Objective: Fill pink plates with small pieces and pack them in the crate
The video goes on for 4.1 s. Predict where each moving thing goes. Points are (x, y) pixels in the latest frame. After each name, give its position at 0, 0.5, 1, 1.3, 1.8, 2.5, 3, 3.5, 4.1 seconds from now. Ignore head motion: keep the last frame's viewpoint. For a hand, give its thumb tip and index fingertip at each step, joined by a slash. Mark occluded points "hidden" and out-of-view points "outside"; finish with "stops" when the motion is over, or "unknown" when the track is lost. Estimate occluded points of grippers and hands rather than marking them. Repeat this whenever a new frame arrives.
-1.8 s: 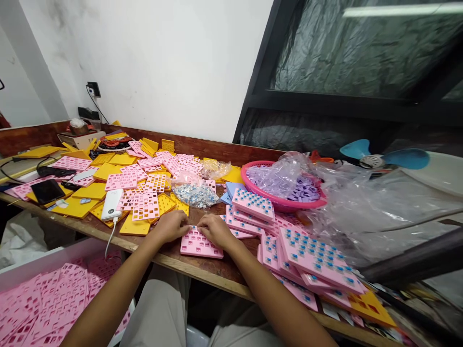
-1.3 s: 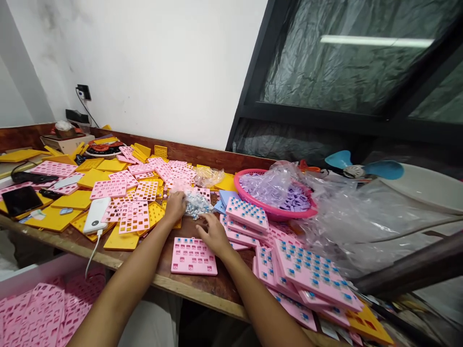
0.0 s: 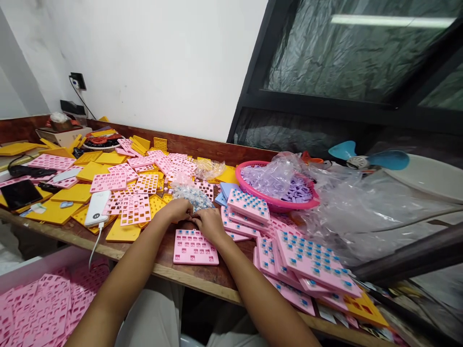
left hand: (189, 218)/(190, 218) (189, 221)/(194, 221) (191, 222)/(197, 222) (196, 223)/(196, 221) (191, 223)/(199, 223) (172, 247)/(180, 250) (171, 240)/(182, 233) (172, 238)/(181, 236) (174, 240)/(186, 234)
right hand: (194, 219)/(194, 219) (201, 226)/(194, 222) unknown

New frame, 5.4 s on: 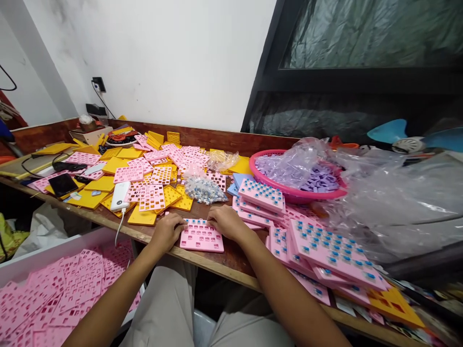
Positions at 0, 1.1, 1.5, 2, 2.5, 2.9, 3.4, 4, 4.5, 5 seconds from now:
pink plate with square holes: (202, 235) (198, 234) (198, 234) (194, 235) (195, 235) (195, 236) (197, 236) (199, 234) (209, 229) (208, 230)
left hand: (185, 224)/(186, 226) (200, 203)/(203, 201) (192, 205)/(195, 202) (187, 225)/(188, 222) (188, 226)/(191, 224) (188, 226)/(189, 225) (187, 224)/(189, 226) (190, 222)/(191, 224) (208, 199)/(206, 200) (199, 205)/(204, 204)
right hand: (210, 221)/(209, 223) (207, 220)/(206, 222) (209, 206)/(208, 202) (208, 208)/(208, 209) (209, 223)/(205, 220) (212, 226)/(208, 226) (213, 216)/(211, 217) (214, 213)/(211, 211) (201, 225)/(202, 222) (202, 223)/(201, 223)

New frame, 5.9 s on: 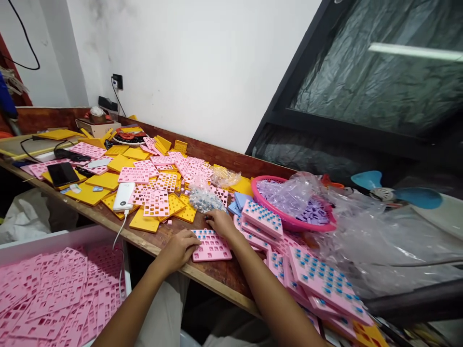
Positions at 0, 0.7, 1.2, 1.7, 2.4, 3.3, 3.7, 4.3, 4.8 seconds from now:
left hand: (199, 246)/(205, 247) (198, 244)/(204, 243) (197, 241)/(202, 244) (202, 215)/(200, 211) (206, 196)/(206, 193) (199, 212)/(202, 206) (200, 214)/(202, 210) (201, 209)/(203, 209) (209, 215)/(209, 215)
right hand: (209, 222)/(205, 219) (212, 239)/(206, 239) (213, 237)/(206, 238) (212, 237)/(211, 243) (209, 238)/(207, 239) (205, 251)/(207, 234) (207, 249)/(206, 236) (211, 235)/(208, 235) (214, 234)/(211, 240)

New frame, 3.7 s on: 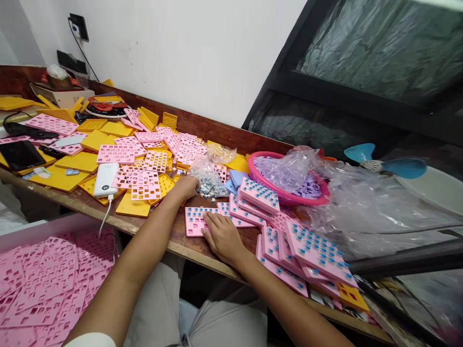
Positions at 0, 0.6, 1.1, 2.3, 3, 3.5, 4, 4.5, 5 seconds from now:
left hand: (195, 194)/(196, 190) (196, 188)/(198, 188) (205, 195)/(205, 195) (198, 227)/(198, 222) (193, 224)/(196, 220) (194, 223)/(198, 219) (200, 227)/(198, 225) stops
right hand: (204, 230)/(202, 216) (207, 215)/(204, 216) (211, 214)/(208, 220) (357, 232)/(350, 229) (215, 200)/(214, 200) (212, 203)/(208, 201) (211, 209)/(209, 208) (205, 224)/(201, 221) (202, 222)/(202, 220)

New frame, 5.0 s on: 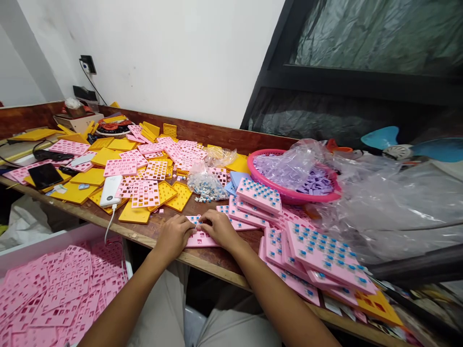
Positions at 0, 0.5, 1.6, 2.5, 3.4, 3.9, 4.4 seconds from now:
left hand: (194, 229)/(194, 230) (195, 232)/(194, 232) (194, 205)/(199, 201) (197, 228)/(195, 229) (199, 233)/(199, 225) (205, 243)/(203, 222) (201, 247)/(200, 222)
right hand: (198, 225)/(198, 224) (202, 223)/(199, 224) (198, 199)/(197, 199) (207, 222)/(204, 223) (205, 224)/(199, 223) (208, 225)/(199, 222) (203, 226)/(200, 226)

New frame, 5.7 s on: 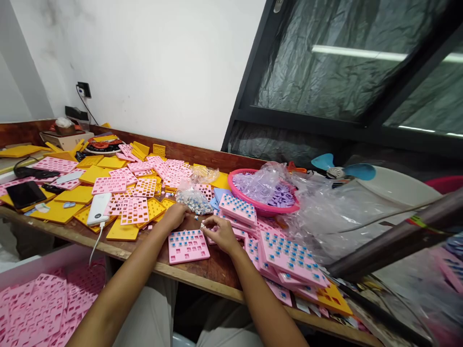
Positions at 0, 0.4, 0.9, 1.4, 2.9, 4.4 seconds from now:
right hand: (203, 229)/(202, 225) (203, 233)/(198, 231) (199, 237)/(195, 236) (201, 236)/(198, 240) (207, 234)/(205, 234) (202, 239)/(199, 241)

